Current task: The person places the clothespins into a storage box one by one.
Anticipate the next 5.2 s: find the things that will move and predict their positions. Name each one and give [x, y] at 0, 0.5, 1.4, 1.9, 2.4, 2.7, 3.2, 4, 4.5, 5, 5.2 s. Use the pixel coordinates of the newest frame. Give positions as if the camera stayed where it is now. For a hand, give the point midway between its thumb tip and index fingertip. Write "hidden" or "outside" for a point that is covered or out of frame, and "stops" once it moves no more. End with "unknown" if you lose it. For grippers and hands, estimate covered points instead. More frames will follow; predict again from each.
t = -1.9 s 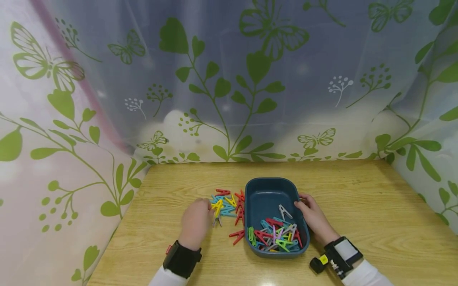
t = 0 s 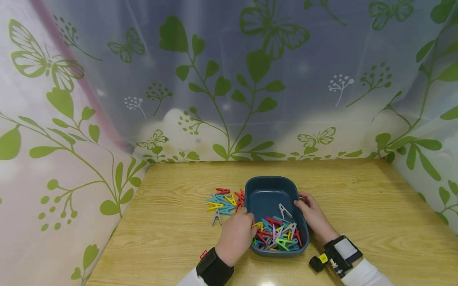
gray clothespin: [217, 218] [217, 218] [217, 218] [217, 217] [218, 216] [218, 212] [234, 208] [265, 220] [267, 227] [267, 226] [266, 223]
left hand: [254, 225] [253, 219] [216, 214] [214, 217] [213, 217] [214, 212] [230, 211] [258, 221] [259, 225] stops

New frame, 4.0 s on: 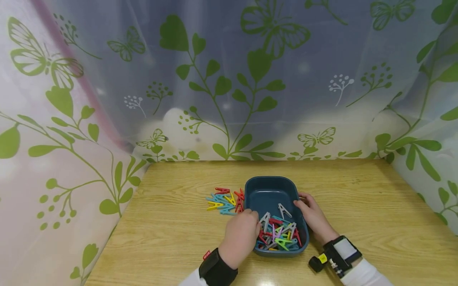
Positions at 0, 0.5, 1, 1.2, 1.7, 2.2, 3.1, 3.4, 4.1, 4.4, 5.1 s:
red clothespin: [237, 234] [237, 234] [237, 234] [237, 234] [237, 234] [237, 234] [237, 234] [238, 235] [237, 230] [234, 215] [260, 219]
left hand: [257, 221] [258, 225] [259, 226] [260, 225] [251, 215] [228, 210] [229, 216] [234, 224] [229, 224] [224, 213] [252, 215]

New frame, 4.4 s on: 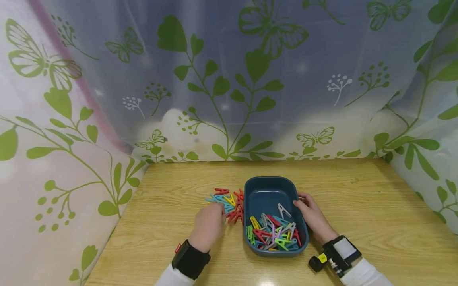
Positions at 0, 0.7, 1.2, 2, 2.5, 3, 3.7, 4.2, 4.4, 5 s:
red clothespin: [233, 215] [260, 219] [262, 227] [263, 224] [256, 209] stops
left hand: [224, 214] [252, 215] [255, 222] [255, 222] [243, 204] [234, 208] [235, 216] stops

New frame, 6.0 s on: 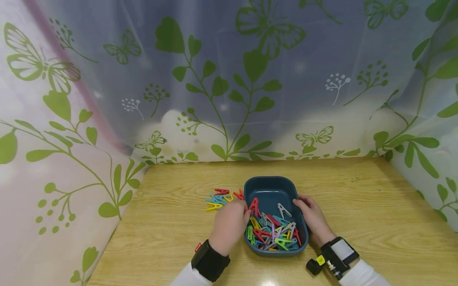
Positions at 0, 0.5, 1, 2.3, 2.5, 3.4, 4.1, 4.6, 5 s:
red clothespin: [253, 206] [261, 215] [262, 219] [256, 216] stops
light blue clothespin: [213, 200] [213, 200] [213, 200] [213, 200] [215, 200] [210, 200] [238, 197] [267, 219] [268, 222]
left hand: [247, 211] [255, 216] [255, 220] [214, 195] [211, 197] [205, 200] [234, 198] [259, 217] [261, 221]

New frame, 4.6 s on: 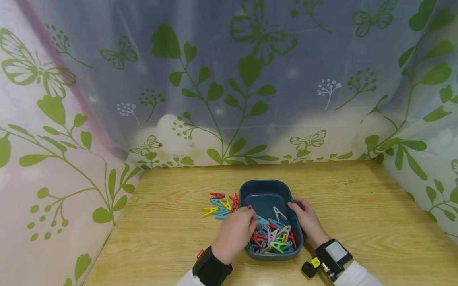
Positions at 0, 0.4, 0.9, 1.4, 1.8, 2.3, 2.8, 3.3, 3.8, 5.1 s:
yellow clothespin: [210, 211] [210, 211] [210, 211] [210, 211] [210, 211] [210, 211] [210, 211] [213, 211] [211, 211] [258, 222]
left hand: [255, 220] [256, 224] [258, 226] [258, 226] [256, 220] [236, 208] [211, 207] [208, 213] [205, 213] [250, 226]

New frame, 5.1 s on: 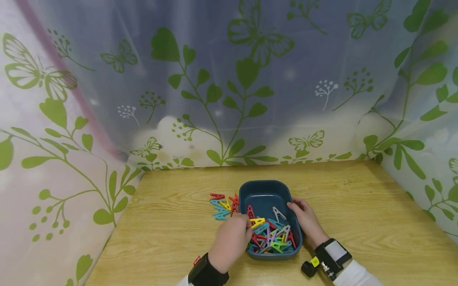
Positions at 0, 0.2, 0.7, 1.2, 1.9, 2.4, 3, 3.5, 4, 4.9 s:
yellow clothespin: [258, 222] [261, 227] stops
left hand: [249, 226] [253, 230] [254, 232] [256, 232] [228, 212] [227, 215] [227, 216] [226, 213] [239, 202] [254, 219]

